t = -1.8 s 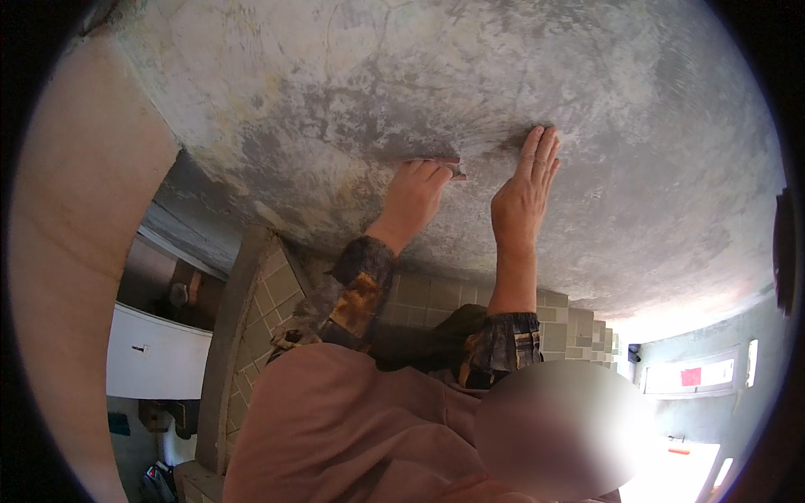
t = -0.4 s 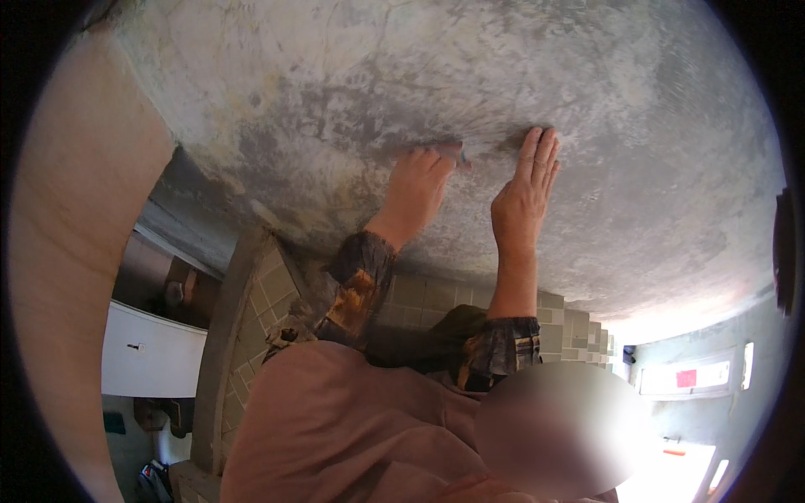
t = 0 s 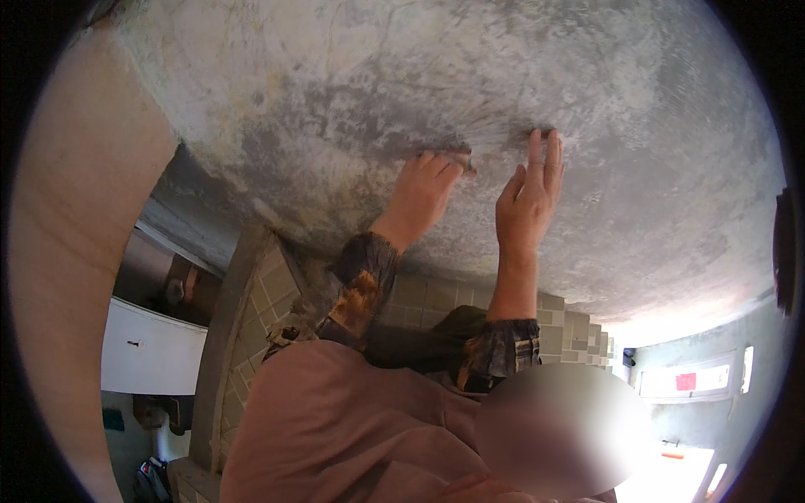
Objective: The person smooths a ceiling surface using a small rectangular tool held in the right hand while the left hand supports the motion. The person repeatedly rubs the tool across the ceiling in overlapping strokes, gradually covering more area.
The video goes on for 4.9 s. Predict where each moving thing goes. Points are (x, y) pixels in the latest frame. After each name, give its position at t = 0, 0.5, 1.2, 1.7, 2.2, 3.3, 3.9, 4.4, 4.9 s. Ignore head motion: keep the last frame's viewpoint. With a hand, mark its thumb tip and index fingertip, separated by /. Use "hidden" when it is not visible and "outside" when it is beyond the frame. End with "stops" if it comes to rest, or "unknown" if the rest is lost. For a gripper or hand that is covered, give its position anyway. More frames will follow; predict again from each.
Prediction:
folded piece of sandpaper: (450, 160) (454, 130) (457, 159) (457, 142) (452, 122) (464, 173) (463, 149) (434, 138) (425, 166)
left hand: (448, 180)/(456, 168) (449, 163)/(458, 150) (456, 178)/(464, 169) (454, 169)/(463, 157) (455, 157)/(462, 144) (462, 187)/(473, 177) (461, 170)/(471, 160) (435, 160)/(443, 148) (430, 178)/(438, 169)
right hand: (526, 172)/(537, 134) (529, 167)/(541, 147) (530, 170)/(547, 141) (529, 186)/(544, 130) (524, 187)/(535, 130) (549, 197)/(557, 137) (532, 198)/(535, 137) (526, 187)/(539, 132) (501, 188)/(494, 129)

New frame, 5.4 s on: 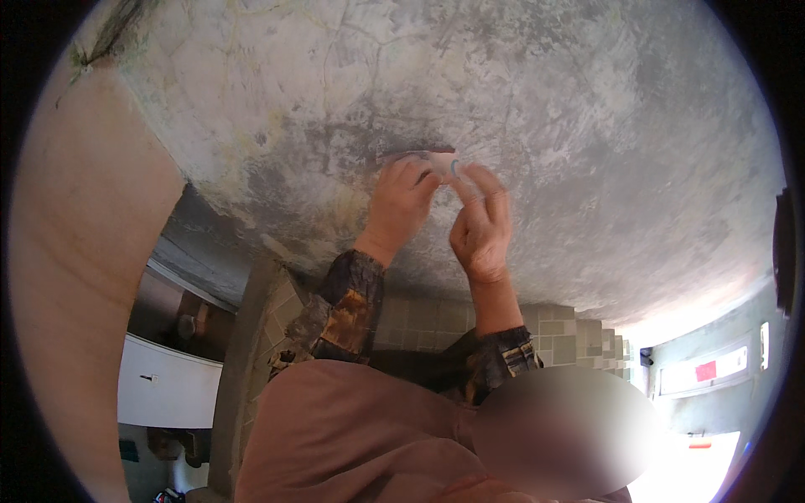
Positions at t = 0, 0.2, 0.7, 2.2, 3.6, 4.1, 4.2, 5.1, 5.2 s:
folded piece of sandpaper: (428, 163) (435, 164) (431, 159) (413, 96) (401, 117) (390, 87) (390, 86) (393, 91) (391, 94)
left hand: (430, 188)/(435, 178) (436, 189)/(441, 179) (424, 196)/(427, 179) (400, 134)/(404, 88) (404, 156)/(394, 95) (402, 147)/(379, 82) (404, 146)/(379, 83) (400, 154)/(372, 92) (398, 154)/(372, 95)
right hand: (474, 203)/(456, 165) (456, 201)/(441, 171) (444, 196)/(435, 155) (437, 126)/(417, 87) (402, 130)/(404, 91) (392, 112)/(389, 72) (391, 119)/(389, 75) (381, 118)/(375, 77) (382, 124)/(373, 81)

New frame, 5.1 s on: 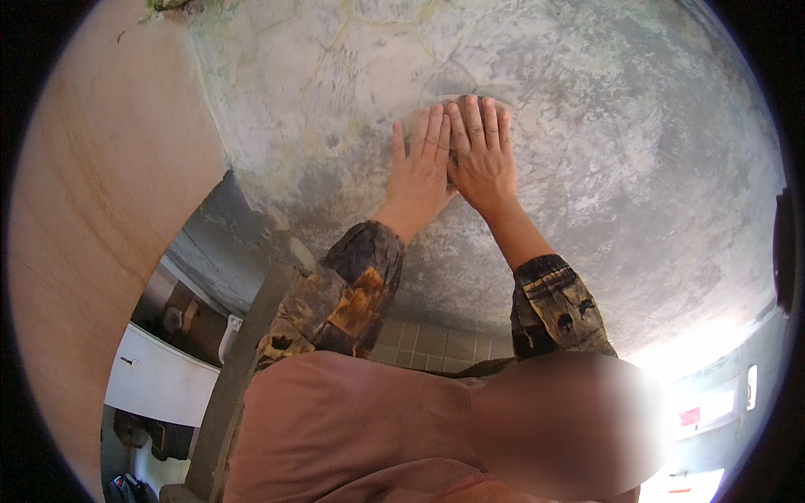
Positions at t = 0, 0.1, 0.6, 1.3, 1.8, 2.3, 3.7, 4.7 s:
folded piece of sandpaper: (463, 123) (461, 126) (474, 126) (459, 178) (445, 152) (430, 174) (437, 181) (412, 183)
left hand: (455, 183)/(445, 120) (454, 183)/(445, 123) (431, 163)/(443, 140) (430, 197)/(434, 192) (411, 179)/(416, 174) (400, 198)/(407, 188) (407, 108)/(410, 63) (420, 119)/(403, 58)
right hand: (448, 146)/(451, 107) (447, 152)/(450, 110) (457, 165)/(449, 123) (451, 211)/(440, 173) (426, 181)/(425, 133) (434, 197)/(417, 161) (440, 203)/(409, 176) (415, 206)/(386, 178)

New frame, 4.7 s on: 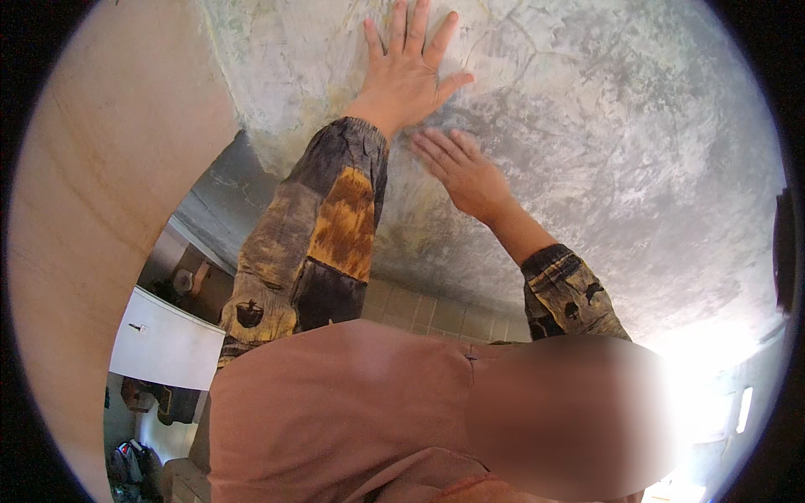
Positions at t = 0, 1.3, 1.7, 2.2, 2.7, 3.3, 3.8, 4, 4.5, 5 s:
folded piece of sandpaper: (445, 148) (439, 184) (559, 113) (567, 121) (573, 108) (517, 133) (497, 192) (500, 213) (483, 214) (473, 199)
right hand: (447, 173)/(417, 141) (441, 205)/(414, 174) (542, 134)/(537, 89) (551, 129)/(542, 84) (554, 123)/(550, 75) (513, 160)/(498, 119) (496, 216)/(478, 184) (494, 229)/(472, 201) (480, 230)/(456, 205) (470, 225)/(452, 194)

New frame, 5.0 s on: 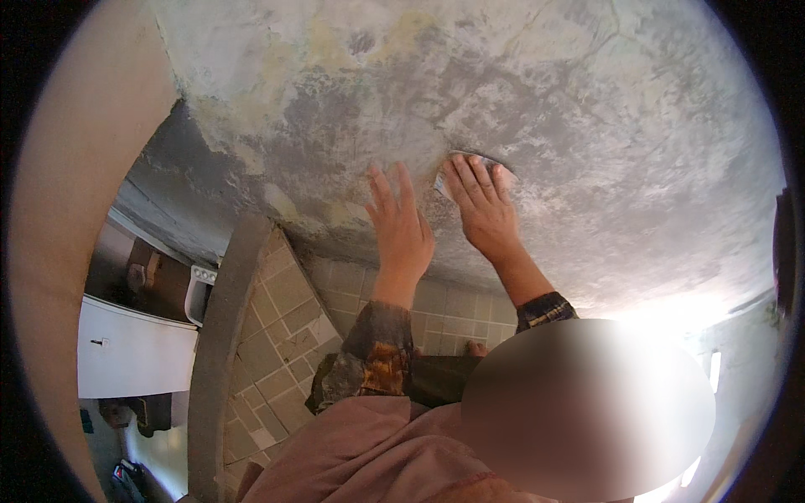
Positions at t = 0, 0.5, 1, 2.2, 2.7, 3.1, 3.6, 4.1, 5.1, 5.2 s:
folded piece of sandpaper: (473, 179) (466, 196) (473, 199) (462, 202) (471, 179) (463, 175) (450, 185) (445, 189) (419, 174) (416, 168)
left hand: (414, 212)/(399, 164) (413, 215)/(402, 166) (402, 210)/(393, 162) (424, 182)/(436, 139) (417, 171)/(437, 125) (402, 175)/(428, 131) (396, 177)/(421, 133) (388, 178)/(414, 133) (359, 183)/(370, 131) (360, 183)/(371, 132)
right hand: (467, 209)/(450, 173) (463, 213)/(446, 180) (466, 212)/(449, 178) (450, 222)/(432, 190) (459, 207)/(441, 175) (454, 206)/(437, 169) (441, 212)/(422, 177) (432, 215)/(415, 180) (417, 202)/(392, 171) (416, 198)/(391, 165)

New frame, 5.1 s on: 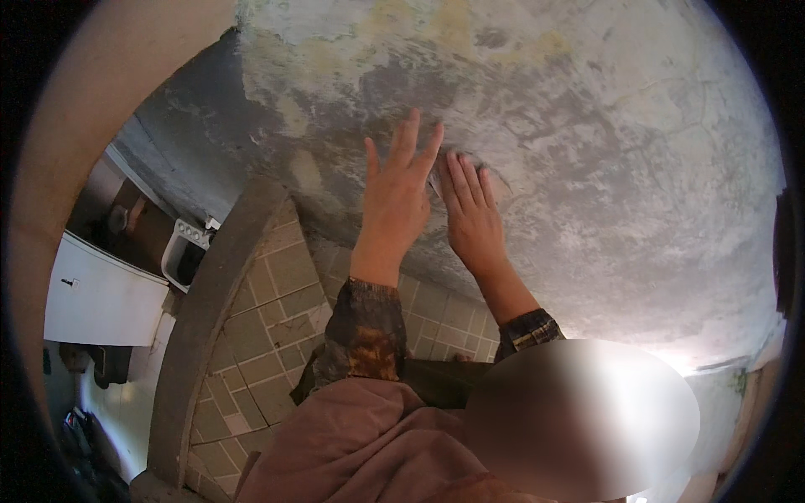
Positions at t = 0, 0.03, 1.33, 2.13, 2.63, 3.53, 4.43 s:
folded piece of sandpaper: (467, 180) (466, 174) (445, 148) (456, 181) (474, 198) (515, 244) (587, 272)
left hand: (410, 174)/(441, 125) (410, 174)/(441, 126) (403, 159)/(420, 113) (401, 168)/(422, 123) (403, 192)/(414, 138) (440, 217)/(451, 163) (598, 271)/(585, 236)
right hand: (456, 207)/(441, 170) (456, 203)/(442, 164) (419, 179)/(414, 139) (443, 209)/(430, 174) (463, 225)/(452, 196) (507, 264)/(497, 234) (610, 281)/(590, 259)

